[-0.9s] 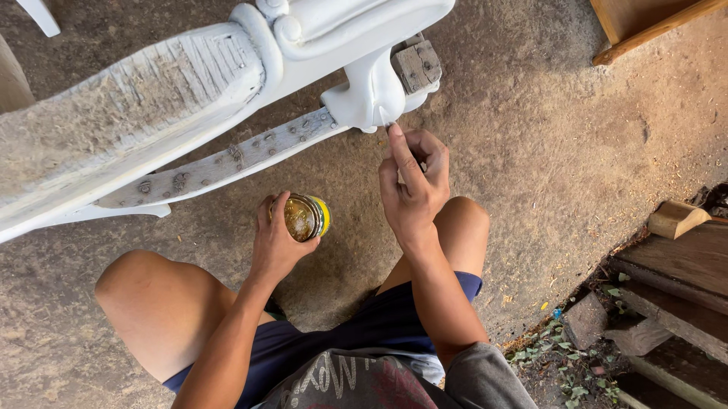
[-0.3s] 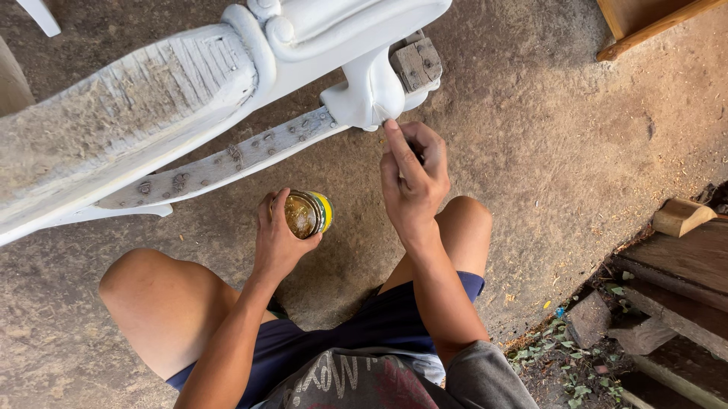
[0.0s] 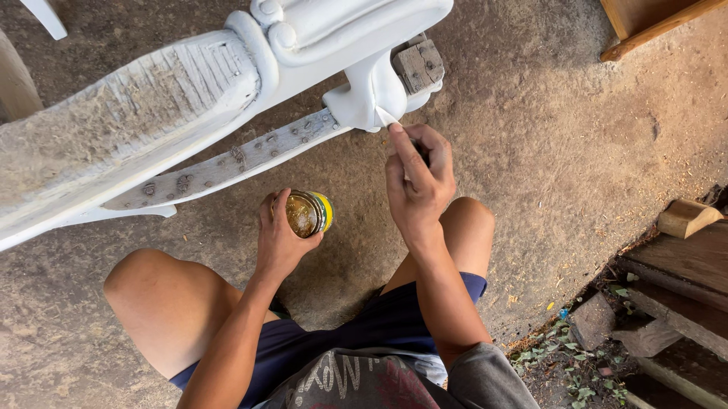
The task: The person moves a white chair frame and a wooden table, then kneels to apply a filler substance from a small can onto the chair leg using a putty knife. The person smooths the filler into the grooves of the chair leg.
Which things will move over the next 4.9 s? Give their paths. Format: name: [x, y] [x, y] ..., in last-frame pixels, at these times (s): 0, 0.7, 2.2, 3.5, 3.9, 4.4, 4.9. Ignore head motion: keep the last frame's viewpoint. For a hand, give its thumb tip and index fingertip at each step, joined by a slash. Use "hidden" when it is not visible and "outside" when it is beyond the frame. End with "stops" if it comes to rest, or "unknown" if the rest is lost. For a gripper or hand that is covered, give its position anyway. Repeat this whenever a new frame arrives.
putty knife with dark handle: [395, 126] [406, 135] hidden [386, 217] [375, 211] [390, 196] [416, 99]
left hand: [320, 236]/[285, 188] [319, 236]/[284, 187] [316, 233]/[279, 186] [314, 235]/[295, 193] [313, 228]/[269, 188] [315, 224]/[284, 185] [324, 231]/[308, 182]
right hand: [396, 149]/[392, 124] [401, 151]/[398, 131] [413, 149]/[407, 127] [386, 224]/[387, 205] [371, 217]/[361, 203] [393, 209]/[376, 199] [447, 147]/[423, 109]

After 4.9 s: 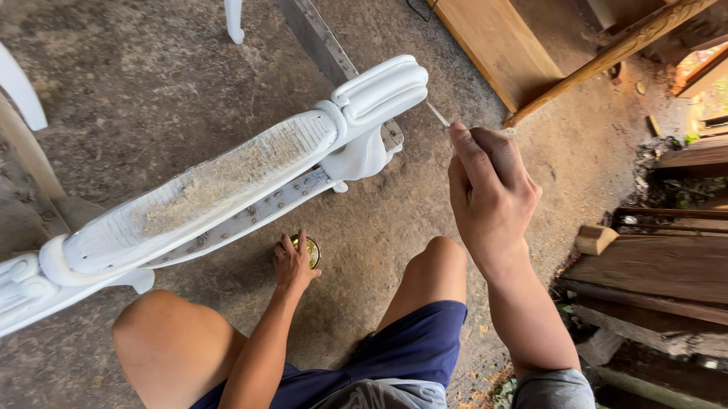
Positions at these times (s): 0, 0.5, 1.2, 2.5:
small yellow can of filler: [305, 251] [319, 264] [301, 205] [303, 206]
putty knife with dark handle: [446, 123] [475, 155] [438, 130] [418, 132]
left hand: [320, 274]/[301, 231] [332, 303]/[292, 218] [325, 232]/[274, 168] [330, 233]/[274, 170]
right hand: [461, 148]/[455, 125] [484, 170]/[487, 159] [452, 152]/[448, 134] [415, 153]/[420, 139]

